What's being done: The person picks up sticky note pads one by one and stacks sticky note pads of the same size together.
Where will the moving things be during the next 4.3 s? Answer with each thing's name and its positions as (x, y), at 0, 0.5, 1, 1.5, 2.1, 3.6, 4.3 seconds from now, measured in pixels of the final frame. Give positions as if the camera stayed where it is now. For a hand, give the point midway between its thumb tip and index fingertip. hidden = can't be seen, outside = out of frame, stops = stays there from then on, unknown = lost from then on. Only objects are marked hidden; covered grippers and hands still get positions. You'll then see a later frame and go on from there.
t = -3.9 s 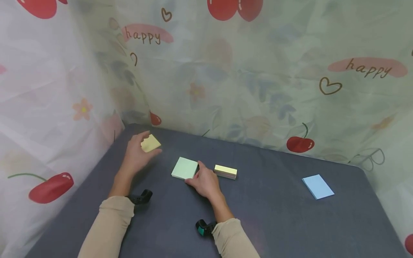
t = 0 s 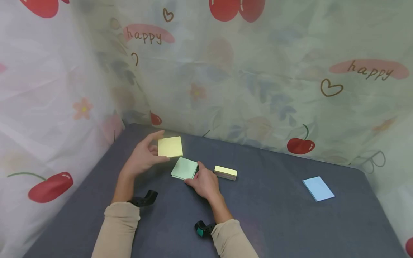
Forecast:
yellow square sticky note pad: (170, 147) (175, 152) (175, 155) (182, 160) (185, 162) (183, 160) (183, 166)
left hand: (169, 145) (174, 149) (175, 151) (181, 156) (185, 157) (183, 156) (183, 160)
right hand: (193, 168) (193, 168) (192, 167) (192, 160) (194, 161) (193, 158) (192, 166)

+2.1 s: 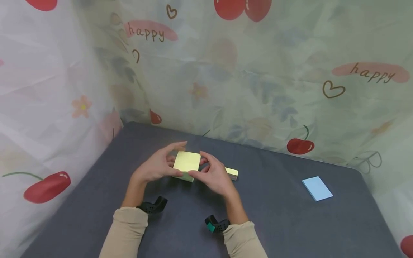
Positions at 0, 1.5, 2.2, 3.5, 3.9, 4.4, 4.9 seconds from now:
left hand: (187, 157) (184, 156) (184, 160) (183, 165) stops

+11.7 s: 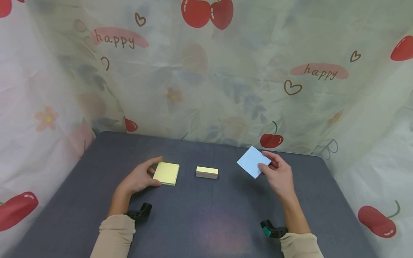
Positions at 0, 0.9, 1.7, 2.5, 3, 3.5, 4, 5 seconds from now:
blue square sticky note pad: (254, 162) (211, 156) (188, 161) (185, 165) (182, 165) (180, 167) (176, 164) (176, 166)
left hand: (164, 169) (163, 169) (163, 170) (163, 167) (175, 161) (176, 161) (172, 159) (172, 160)
right hand: (258, 157) (217, 151) (197, 154) (193, 156) (191, 157) (189, 159) (183, 162) (185, 157)

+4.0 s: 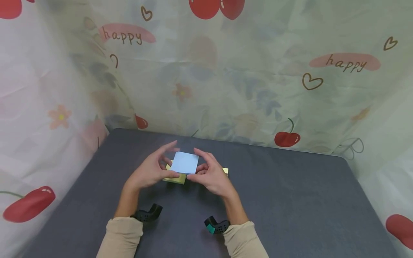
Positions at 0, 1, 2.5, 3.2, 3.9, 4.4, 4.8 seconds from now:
blue square sticky note pad: (185, 163) (184, 166) (176, 171) stops
left hand: (180, 157) (181, 159) (171, 167) stops
right hand: (192, 162) (193, 156) (183, 170) stops

